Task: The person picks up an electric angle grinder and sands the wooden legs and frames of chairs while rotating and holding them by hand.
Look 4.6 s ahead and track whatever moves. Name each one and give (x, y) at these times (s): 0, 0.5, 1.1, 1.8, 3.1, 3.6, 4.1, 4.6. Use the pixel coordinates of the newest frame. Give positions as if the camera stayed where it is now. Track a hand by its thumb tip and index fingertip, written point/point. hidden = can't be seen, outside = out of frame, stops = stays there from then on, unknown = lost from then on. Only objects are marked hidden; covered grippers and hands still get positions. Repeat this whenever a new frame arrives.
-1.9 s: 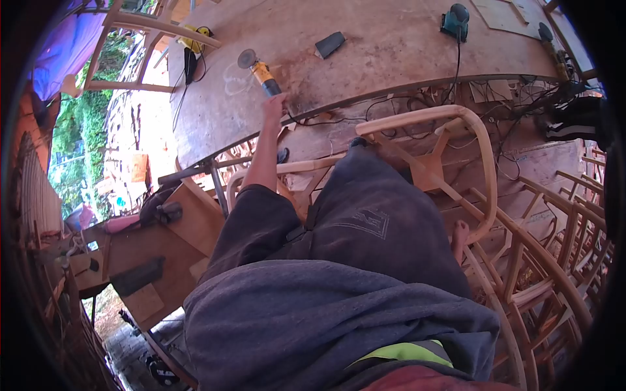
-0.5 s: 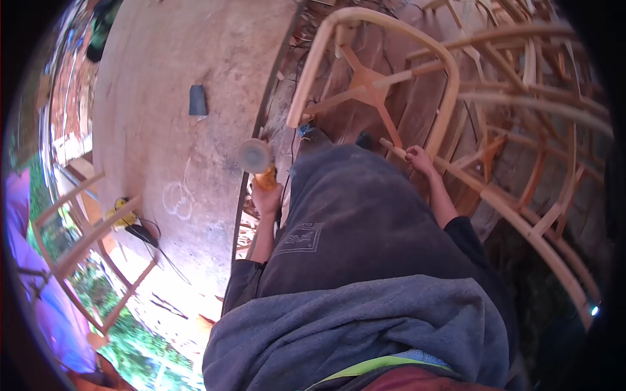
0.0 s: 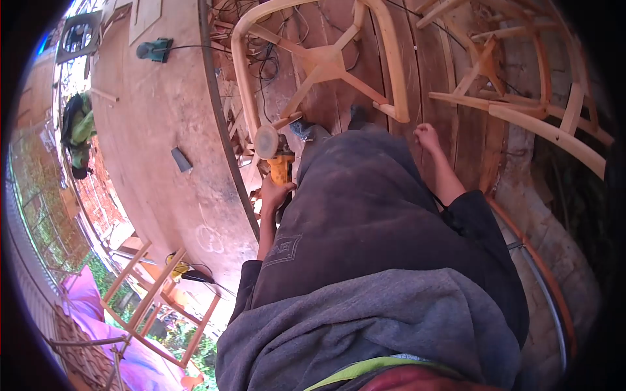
yellow angle grinder: (280, 168) (320, 146) (366, 122) (282, 117) (212, 25) (209, 20) (203, 92) (194, 151)
left hand: (294, 184)/(283, 176) (321, 167)/(314, 157) (354, 142)/(345, 111) (350, 99)/(331, 77) (83, 288)/(82, 282) (85, 261)/(73, 227) (193, 306)/(197, 294) (272, 97)/(267, 95)
right hand: (413, 131)/(415, 129) (407, 117)/(407, 110) (358, 94)/(333, 88) (354, 44)/(320, 49) outside (234, 1)/(236, 3) (235, 59)/(237, 54) (235, 109)/(235, 102)

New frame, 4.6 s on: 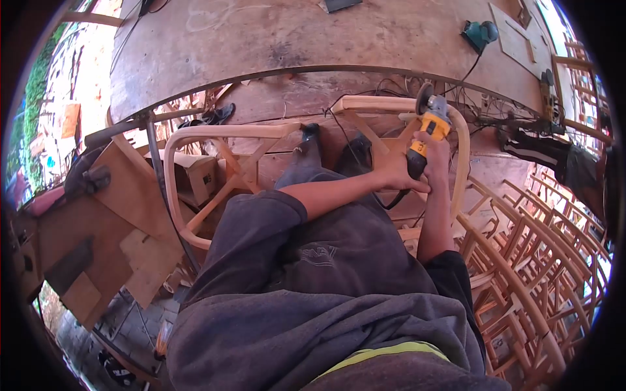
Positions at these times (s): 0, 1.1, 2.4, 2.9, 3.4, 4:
yellow angle grinder: (430, 130) (386, 133) (378, 130) (399, 156) (384, 194) (375, 229)
wooden chair frame with curved armrest: (393, 152) (393, 152) (393, 152) (393, 152) (400, 156) (421, 183)
left hand: (424, 193)/(415, 167) (309, 173)/(302, 160) (318, 171)/(313, 168) (332, 93)/(326, 95) (360, 112)/(359, 108) (397, 145)/(384, 149)
right hand: (417, 134)/(420, 132) (378, 145)/(385, 132) (385, 134)/(379, 121) (401, 164)/(410, 150) (375, 197)/(396, 195) (366, 225)/(379, 225)

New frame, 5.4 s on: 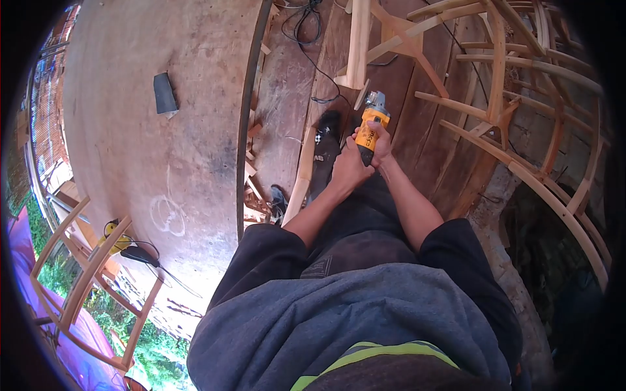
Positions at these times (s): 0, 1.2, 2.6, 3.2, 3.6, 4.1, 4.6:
yellow angle grinder: (372, 125) (360, 118) (374, 123) (362, 114) (353, 120) (389, 121) (383, 114)
left hand: (372, 167)/(353, 142) (356, 170)/(352, 140) (372, 162)/(352, 130) (367, 159)/(349, 126) (361, 169)/(353, 141) (394, 160)/(369, 129) (390, 155)/(368, 125)
right hand: (371, 122)/(362, 123) (345, 123)/(355, 116) (383, 111)/(366, 118) (356, 104)/(354, 104) (341, 127)/(347, 117) (387, 121)/(378, 119) (376, 117)/(373, 113)

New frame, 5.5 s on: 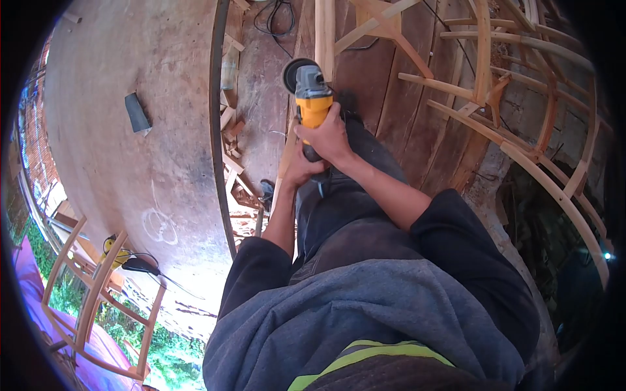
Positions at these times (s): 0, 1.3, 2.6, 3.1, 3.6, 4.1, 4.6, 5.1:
yellow angle grinder: (314, 109) (290, 106) (324, 114) (368, 124) (364, 112) (356, 105) (341, 105) (310, 119)
left hand: (328, 163)/(321, 137) (299, 149)/(304, 135) (333, 149)/(311, 128) (364, 165)/(346, 138) (373, 160)/(358, 142) (370, 148)/(347, 138) (349, 157)/(341, 140) (309, 179)/(313, 160)
right hand: (299, 128)/(327, 110) (279, 116)/(294, 112) (333, 131)/(309, 112) (358, 134)/(351, 121) (364, 116)/(353, 108) (350, 111)/(347, 107) (325, 112)/(343, 102) (293, 128)/(297, 119)

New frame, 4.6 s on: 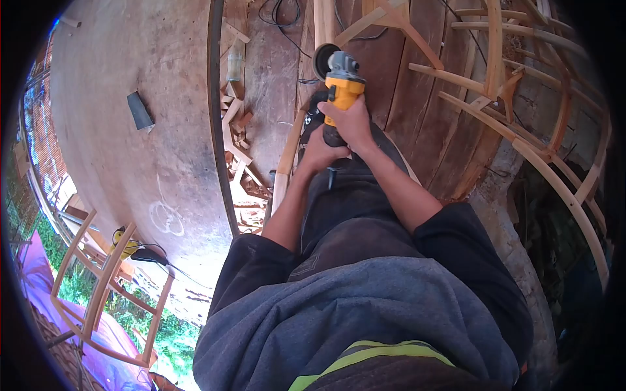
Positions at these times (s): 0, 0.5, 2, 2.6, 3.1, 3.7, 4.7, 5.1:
yellow angle grinder: (341, 98) (308, 113) (316, 104) (317, 105) (361, 114) (334, 107) (378, 67) (367, 66)
left hand: (349, 152)/(342, 134) (308, 174)/(313, 155) (337, 150)/(324, 129) (349, 155)/(332, 130) (366, 160)/(346, 140) (361, 152)/(339, 125) (262, 158)/(256, 157) (262, 173)/(258, 177)
right hand: (324, 105)/(344, 95) (290, 123)/(294, 114) (299, 111)/(311, 97) (306, 119)/(326, 105) (350, 115)/(352, 112) (319, 115)/(339, 101) (366, 81)/(369, 64) (365, 85)/(365, 69)

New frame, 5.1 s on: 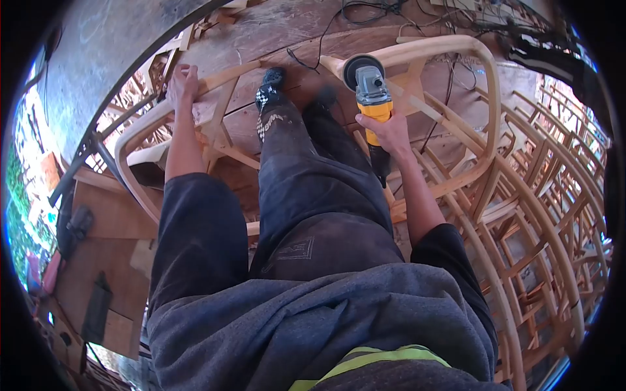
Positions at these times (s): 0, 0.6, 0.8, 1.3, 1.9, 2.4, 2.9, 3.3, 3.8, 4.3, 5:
yellow angle grinder: (376, 111) (377, 110) (379, 110) (381, 104) (371, 104) (380, 135) (366, 131) (327, 113) (322, 111) (321, 124) (309, 76)
left hand: (195, 67)/(187, 67) (197, 69)/(190, 71) (195, 71)/(189, 73) (195, 68)/(191, 73) (195, 69)/(191, 72) (197, 70)/(193, 75) (200, 67)/(195, 71) (281, 158)/(303, 120) (297, 148)/(305, 113) (287, 148)/(304, 107) (278, 125)/(293, 94)
right hand: (360, 117)/(368, 109) (364, 117)/(373, 108) (364, 117)/(373, 107) (366, 107)/(372, 101) (356, 108)/(363, 103) (366, 141)/(372, 135) (353, 125)/(357, 123) (320, 102)/(330, 107) (317, 100)/(323, 101) (327, 124)/(321, 113) (300, 68)/(320, 79)

